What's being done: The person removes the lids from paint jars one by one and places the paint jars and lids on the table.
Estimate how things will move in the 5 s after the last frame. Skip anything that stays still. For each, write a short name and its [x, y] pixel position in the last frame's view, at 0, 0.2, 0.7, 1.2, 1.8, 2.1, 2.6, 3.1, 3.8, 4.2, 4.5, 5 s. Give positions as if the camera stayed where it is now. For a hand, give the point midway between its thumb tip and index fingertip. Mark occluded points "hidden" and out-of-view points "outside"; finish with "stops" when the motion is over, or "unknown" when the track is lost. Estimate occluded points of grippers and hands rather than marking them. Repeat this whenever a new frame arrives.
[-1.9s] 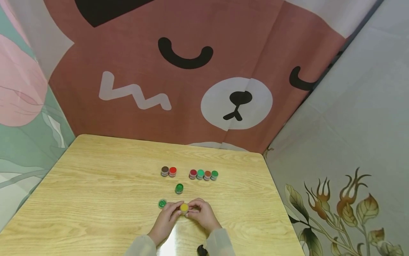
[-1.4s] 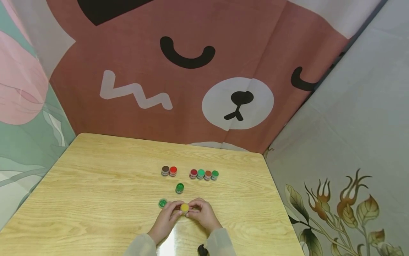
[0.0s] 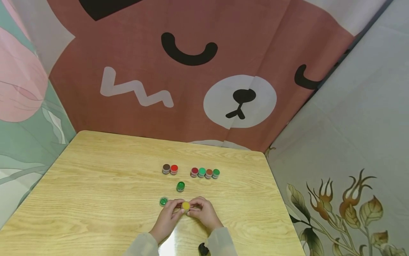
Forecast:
yellow paint jar: [185, 208] [185, 208] [186, 209] [186, 208] [186, 208] [186, 208] [186, 208] [186, 207] [185, 208] [185, 208] [185, 207] [190, 196]
yellow paint jar lid: [185, 206] [185, 205] [186, 205] [186, 205] [186, 205] [186, 204] [186, 204] [186, 205] [185, 204] [175, 195] [162, 193] [153, 197]
left hand: [186, 206] [186, 206] [186, 206] [187, 205] [187, 206] [185, 205] [188, 205] [190, 207] [191, 206] [180, 196] [165, 192] [156, 197]
right hand: [188, 210] [188, 210] [188, 209] [188, 209] [188, 209] [188, 209] [188, 210] [189, 209] [187, 210] [186, 209] [187, 208] [191, 199]

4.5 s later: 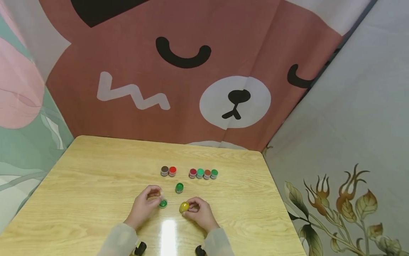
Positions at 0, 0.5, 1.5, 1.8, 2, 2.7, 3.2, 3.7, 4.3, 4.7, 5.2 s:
yellow paint jar: [184, 208] [188, 197] [190, 187] stops
yellow paint jar lid: [160, 195] [152, 199] [153, 201] stops
left hand: [164, 194] [154, 199] [155, 202] [156, 202] [157, 201] [157, 203] [157, 203] [157, 203] [153, 193] [157, 175] [160, 172]
right hand: [186, 209] [190, 200] [190, 190] [189, 191] [190, 190] [189, 191] [190, 191] [191, 195] [165, 186] [165, 179] [166, 179]

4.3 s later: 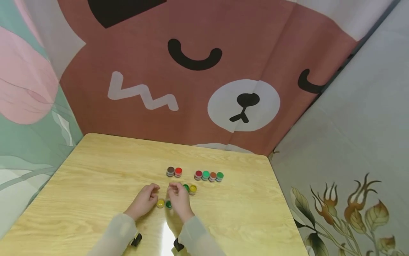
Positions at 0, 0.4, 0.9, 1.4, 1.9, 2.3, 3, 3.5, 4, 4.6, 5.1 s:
dark brown paint jar: [170, 172] [170, 172] [170, 173] [164, 180] [161, 183] [160, 184] [178, 207] [190, 214] stops
dark brown paint jar lid: [171, 169] [171, 169] [170, 170] [164, 177] [161, 180] [161, 182] [178, 204] [190, 211] stops
left hand: [159, 193] [163, 176] [166, 172] [162, 178] [160, 182] [159, 183] [177, 206] [188, 214] stops
right hand: [171, 186] [171, 179] [172, 180] [169, 182] [166, 185] [165, 185] [182, 207] [194, 215] stops

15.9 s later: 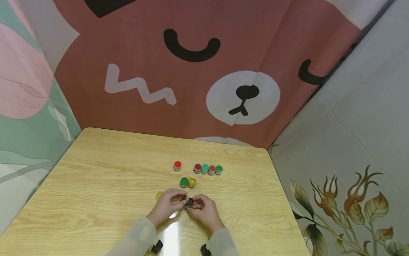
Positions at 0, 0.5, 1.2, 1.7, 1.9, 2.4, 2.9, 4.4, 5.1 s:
dark brown paint jar: [189, 203] [201, 189] [201, 183] [200, 183] [200, 183] [200, 183] [200, 184] [198, 185] hidden
dark brown paint jar lid: [184, 198] [155, 190] [145, 196] [149, 196] [150, 195] [152, 195] [152, 195] [152, 195] hidden
left hand: [187, 199] [160, 192] [148, 198] [150, 196] [151, 196] [151, 196] [151, 196] [167, 167] [172, 166]
right hand: [192, 206] [202, 192] [204, 186] [203, 185] [203, 185] [203, 185] [202, 186] [186, 163] [183, 166]

